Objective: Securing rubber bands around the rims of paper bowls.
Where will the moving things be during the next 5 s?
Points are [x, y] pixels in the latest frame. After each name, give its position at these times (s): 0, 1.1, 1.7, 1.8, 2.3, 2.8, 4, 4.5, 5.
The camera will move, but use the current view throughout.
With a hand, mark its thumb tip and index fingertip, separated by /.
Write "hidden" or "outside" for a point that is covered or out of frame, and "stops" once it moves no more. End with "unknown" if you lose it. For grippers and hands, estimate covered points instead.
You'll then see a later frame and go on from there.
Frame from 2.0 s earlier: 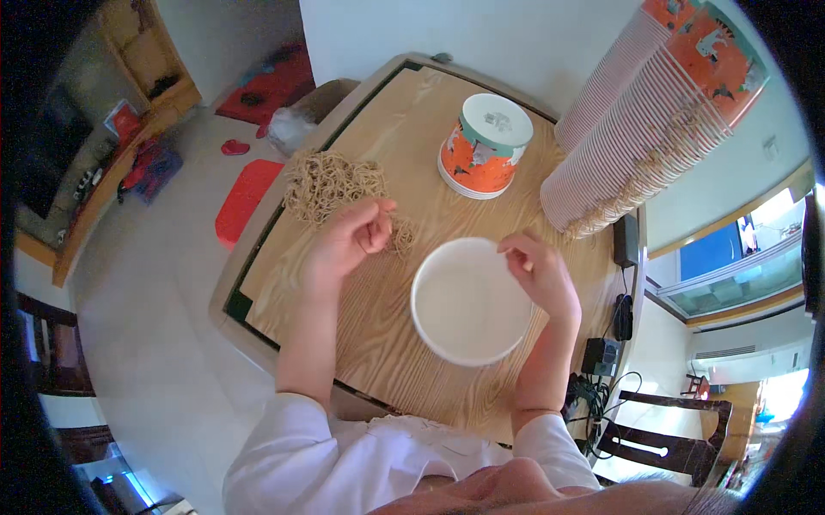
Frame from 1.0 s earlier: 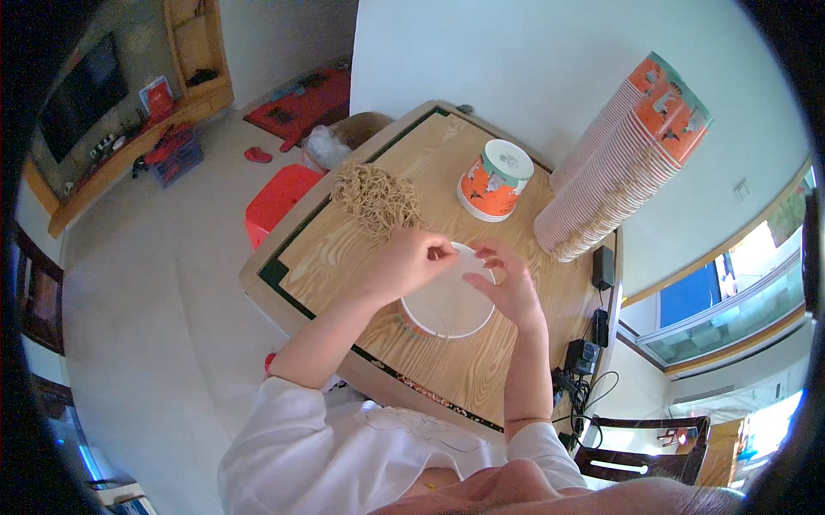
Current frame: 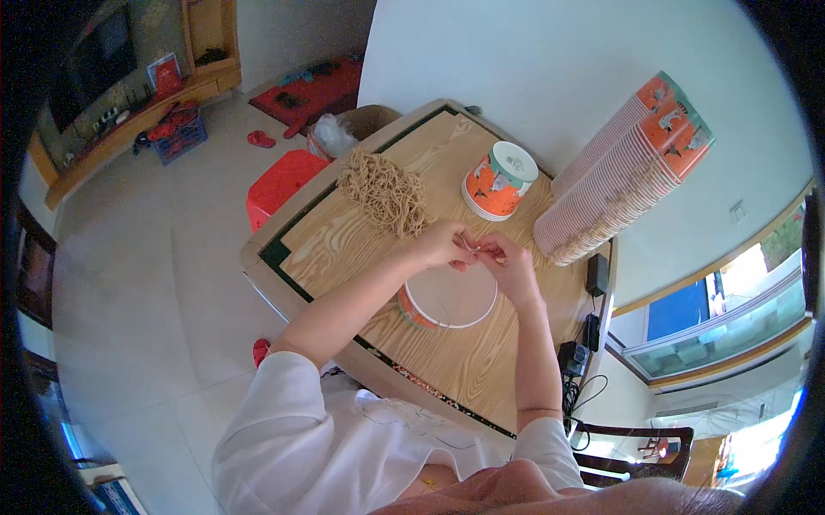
orange and green paper bowl: [449, 285] [431, 278] [423, 276] [421, 276] [426, 278] [426, 279] [422, 277] [421, 277] [410, 281]
piece of tan twine: [467, 255] [410, 290] [394, 289] [393, 289] [449, 243] [456, 245] [397, 290] stops
left hand: [474, 259]/[474, 248] [444, 238]/[437, 238] [444, 244]/[438, 242] [444, 248]/[439, 245] [453, 245]/[449, 247] [452, 246]/[446, 248] [443, 242]/[437, 242] [443, 247]/[437, 246] [438, 250]/[433, 250]
right hand: [481, 254]/[480, 248] [473, 264]/[472, 246] [465, 271]/[466, 250] [464, 268]/[465, 251] [455, 251]/[457, 233] [462, 250]/[462, 242] [457, 248]/[452, 240] [455, 251]/[449, 244] [452, 261]/[448, 253]

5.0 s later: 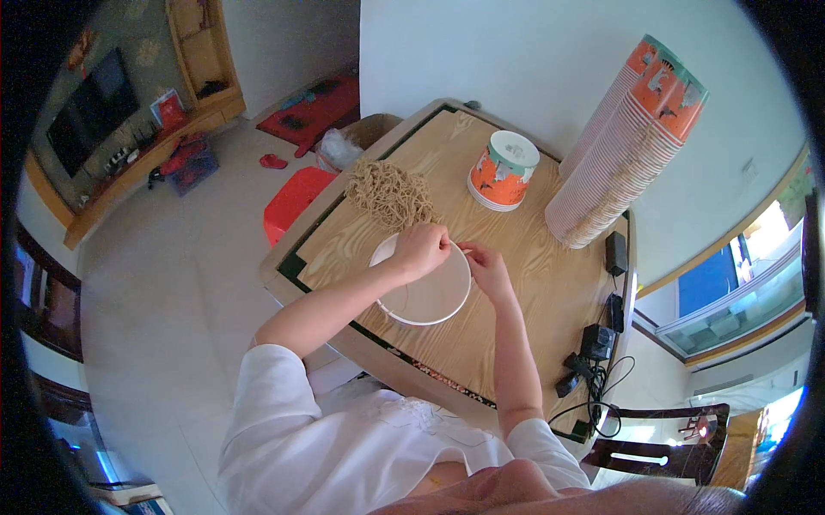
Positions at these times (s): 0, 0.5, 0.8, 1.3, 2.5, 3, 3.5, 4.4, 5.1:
orange and green paper bowl: [420, 279] [408, 282] [408, 282] [407, 281] [443, 316] [456, 323] stops
piece of tan twine: [409, 295] [403, 296] [402, 296] [401, 296] [467, 266] [448, 314] [454, 320] [462, 313] [463, 313]
left hand: [446, 247]/[441, 247] [442, 260]/[438, 263] [444, 262]/[440, 266] [441, 265]/[440, 264] [456, 273]/[458, 260] [455, 268]/[463, 268] [463, 279]/[464, 276] [466, 264]/[467, 267] [466, 264]/[467, 265]
right hand: [462, 256]/[458, 248] [457, 265]/[453, 256] [455, 265]/[450, 257] [455, 259]/[451, 260] [477, 258]/[476, 252] [476, 268]/[476, 262] [473, 273]/[472, 267] [476, 265]/[477, 259] [475, 260]/[472, 255]

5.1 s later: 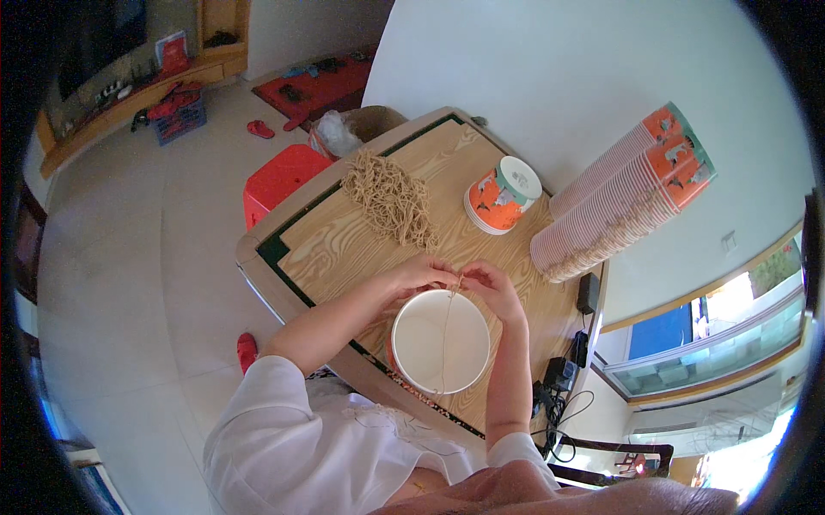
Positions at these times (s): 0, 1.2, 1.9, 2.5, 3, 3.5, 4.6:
orange and green paper bowl: [440, 341] [440, 335] [443, 368] stops
piece of tan twine: [445, 330] [445, 333] [462, 351] [461, 357] [457, 357] [448, 359] [449, 362]
left hand: [456, 281]/[457, 283] [441, 271]/[441, 274] [442, 315]/[442, 295] [441, 311]/[442, 314] [446, 305]/[445, 311] [446, 311]/[446, 307] [444, 318]/[445, 304]
right hand: [465, 279]/[463, 274] [447, 293]/[457, 278] [462, 302]/[462, 289] [463, 306]/[462, 300] [461, 309]/[460, 299] [455, 298]/[459, 296] [456, 315]/[460, 302]

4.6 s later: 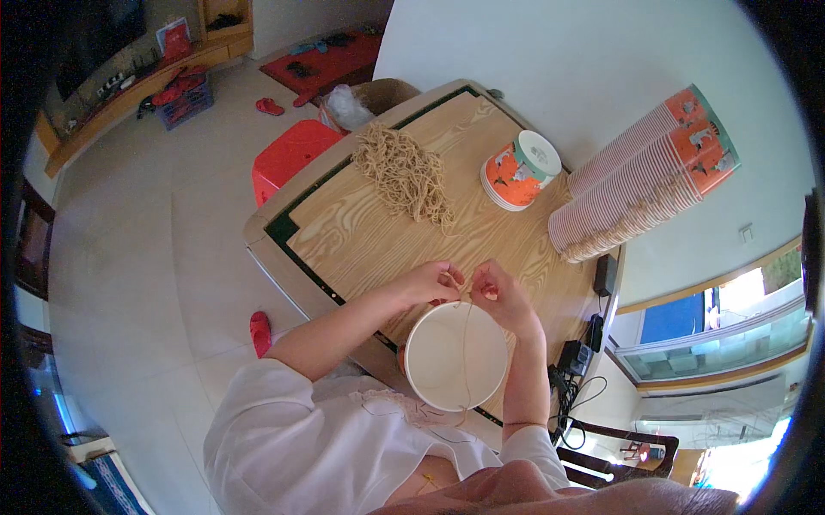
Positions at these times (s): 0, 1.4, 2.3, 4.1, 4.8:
orange and green paper bowl: [455, 355] [398, 261] [408, 225] [715, 153] [704, 148]
piece of tan twine: [464, 344] hidden hidden [666, 169] [670, 163]
left hand: [460, 298]/[461, 283] [430, 263]/[433, 241] [460, 232]/[455, 229] [686, 151]/[684, 129] [509, 390]/[527, 369]
right hand: [473, 295]/[477, 282] [453, 293]/[452, 279] [461, 224]/[482, 209] [717, 188]/[725, 179] [608, 447]/[610, 448]

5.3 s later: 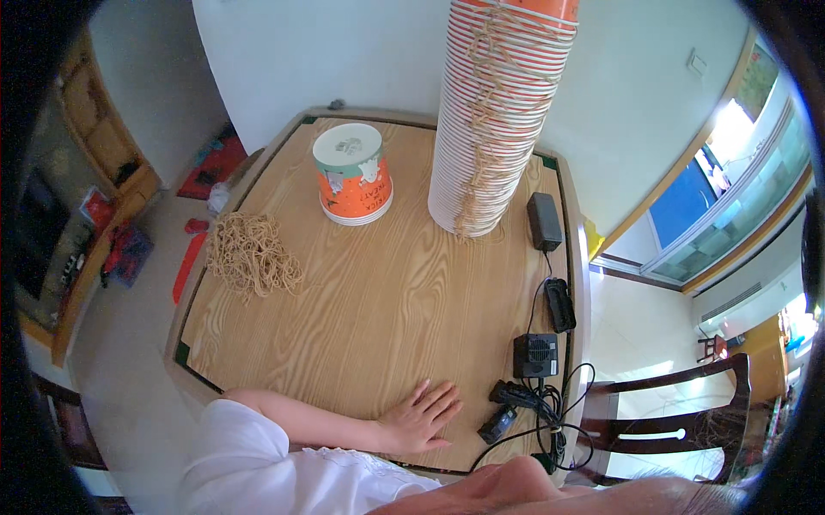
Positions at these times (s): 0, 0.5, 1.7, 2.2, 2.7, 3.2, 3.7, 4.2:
orange and green paper bowl: [352, 171] [352, 171] [352, 171] [346, 171] [340, 172] [343, 146] [314, 249] [339, 347]
left hand: [448, 445]/[459, 404] [445, 447]/[458, 406] [432, 351]/[433, 320] [379, 261]/[369, 240] [383, 259]/[372, 237] [393, 262]/[382, 239] [276, 236]/[256, 191] [299, 307]/[300, 295]
right hand: [641, 416]/[644, 415] [624, 429]/[627, 429] [481, 252]/[472, 231] [357, 171]/[354, 158] [356, 175]/[351, 167] [376, 130]/[373, 120] [428, 197]/[420, 183] [371, 264]/[366, 259]

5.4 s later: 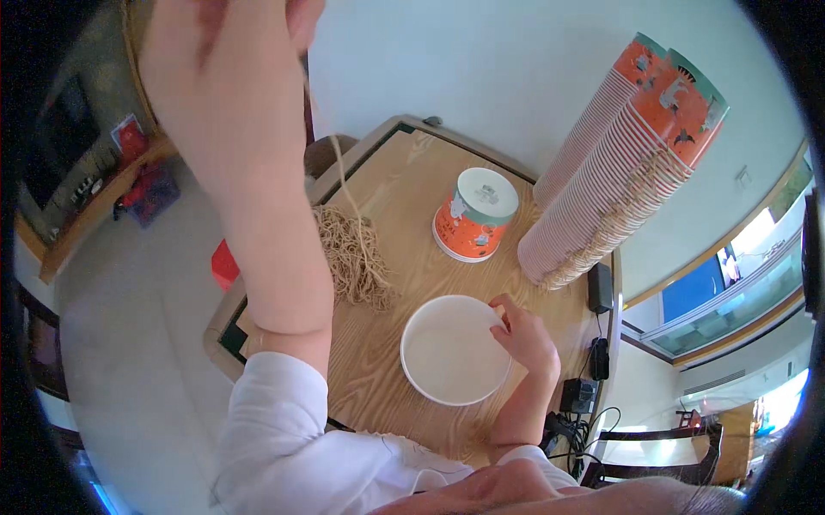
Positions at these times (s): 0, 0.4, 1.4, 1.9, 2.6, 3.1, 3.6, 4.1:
piece of tan twine: [342, 174] [446, 311] [414, 315] [417, 308] [421, 304] [420, 304] [496, 310] [492, 308]
left hand: outside [472, 312]/[468, 306] [484, 328]/[481, 323] [479, 329]/[477, 327] [482, 327]/[478, 322] [481, 327]/[477, 320] [478, 319]/[486, 306] [496, 315]/[495, 306]
right hand: [493, 330]/[496, 307] [498, 321]/[509, 289] [518, 318]/[516, 312] [506, 329]/[502, 317] [501, 329]/[497, 317] [498, 326]/[497, 320] [507, 319]/[510, 308] [502, 319]/[505, 311]

